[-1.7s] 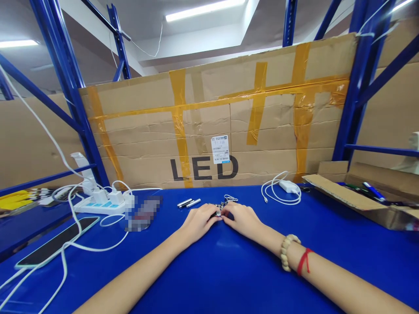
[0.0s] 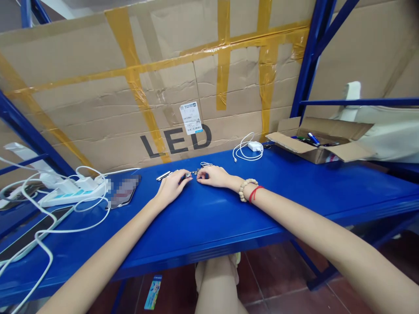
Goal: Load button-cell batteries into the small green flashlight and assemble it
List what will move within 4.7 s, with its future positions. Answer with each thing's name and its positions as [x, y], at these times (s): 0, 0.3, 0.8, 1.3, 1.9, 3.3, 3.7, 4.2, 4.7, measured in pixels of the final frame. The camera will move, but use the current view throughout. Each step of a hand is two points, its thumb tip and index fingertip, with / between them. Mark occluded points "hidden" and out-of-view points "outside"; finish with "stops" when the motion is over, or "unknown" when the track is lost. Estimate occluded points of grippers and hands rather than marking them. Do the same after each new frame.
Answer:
right hand: [199, 180]/[198, 180] [197, 180]/[197, 180] [196, 182]/[197, 181] [197, 182]/[199, 181] [198, 183]/[197, 181] [191, 173]/[188, 175] [190, 177]/[190, 178] [197, 179]/[198, 176] [199, 179]/[199, 179]

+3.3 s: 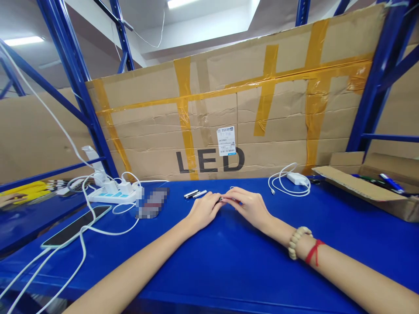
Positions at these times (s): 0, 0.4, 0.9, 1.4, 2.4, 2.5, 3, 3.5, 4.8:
right hand: [226, 198]/[222, 199] [224, 202]/[223, 203] [229, 205]/[230, 202] [231, 205]/[230, 205] [227, 196]/[222, 195] [226, 199]/[222, 199] [228, 198]/[228, 188] [230, 204]/[229, 196] [235, 203]/[231, 201]

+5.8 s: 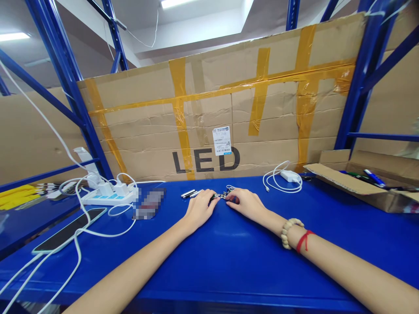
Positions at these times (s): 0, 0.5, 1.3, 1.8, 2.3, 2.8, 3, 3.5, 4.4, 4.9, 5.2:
small green flashlight: [215, 196] [215, 197] [218, 198] [219, 200] [222, 204] [224, 209] [225, 212] [223, 206] [220, 199] [222, 204] [223, 205]
small flashlight end cap: hidden hidden hidden hidden hidden hidden hidden hidden [223, 196] [224, 204] [226, 206]
left hand: [218, 197]/[217, 201] [218, 198]/[217, 201] [220, 199]/[222, 200] [221, 201]/[226, 197] [224, 205]/[230, 207] [225, 211]/[227, 217] [226, 213]/[228, 218] [225, 208]/[231, 206] [220, 200]/[227, 198] [223, 205]/[229, 206] [225, 206]/[228, 210]
right hand: [229, 202]/[227, 201] [230, 202]/[225, 200] [226, 191]/[224, 192] [223, 195]/[222, 198] [223, 202]/[227, 206] [225, 211]/[229, 215] [227, 213]/[232, 221] [223, 204]/[232, 220] [225, 200]/[224, 196] [226, 205]/[226, 203] [226, 206]/[227, 205]

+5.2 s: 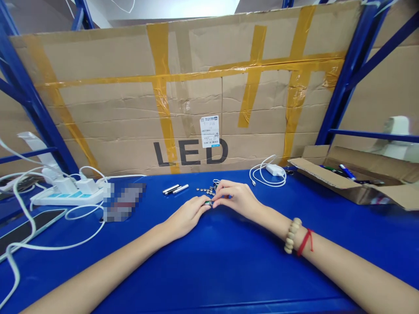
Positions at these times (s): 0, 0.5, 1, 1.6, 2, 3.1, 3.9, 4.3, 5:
right hand: [213, 204]/[213, 202] [212, 210]/[215, 206] [211, 208]/[214, 207] [208, 204]/[214, 207] [208, 203]/[215, 209] [209, 199]/[210, 194] [215, 205]/[215, 207] stops

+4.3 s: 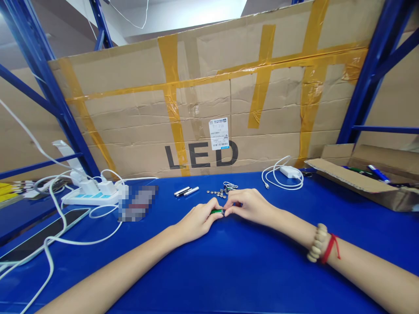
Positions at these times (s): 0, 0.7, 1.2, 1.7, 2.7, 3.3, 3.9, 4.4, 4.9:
small green flashlight: [217, 211] [217, 205] [216, 204] [217, 201] [213, 203] [232, 189] [239, 180] [238, 180] [238, 186]
left hand: [221, 212]/[220, 216] [219, 207]/[220, 210] [220, 206]/[223, 203] [217, 202]/[224, 201] [220, 205]/[219, 185] [281, 239]/[268, 243] [337, 254]/[326, 245] [332, 245]/[324, 241] [329, 236]/[320, 231]
right hand: [225, 211]/[226, 213] [219, 203]/[226, 212] [220, 200]/[226, 209] [219, 199]/[223, 201] [212, 203]/[217, 203] [234, 181]/[233, 184] [244, 174]/[243, 176] [243, 173]/[240, 175] [240, 183]/[238, 186]

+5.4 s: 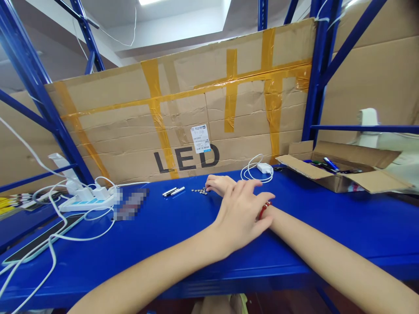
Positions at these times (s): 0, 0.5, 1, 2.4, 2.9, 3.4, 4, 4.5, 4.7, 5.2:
left hand: [273, 216]/[274, 196] [272, 231]/[273, 212] [257, 227]/[248, 220] [256, 208]/[253, 200] [255, 201]/[254, 201] [252, 198]/[256, 193] [273, 226]/[275, 214] [264, 206]/[259, 205] [261, 206]/[256, 203] [276, 229]/[289, 220]
right hand: [209, 187]/[206, 192] [205, 190]/[204, 193] [214, 180]/[214, 182] unknown

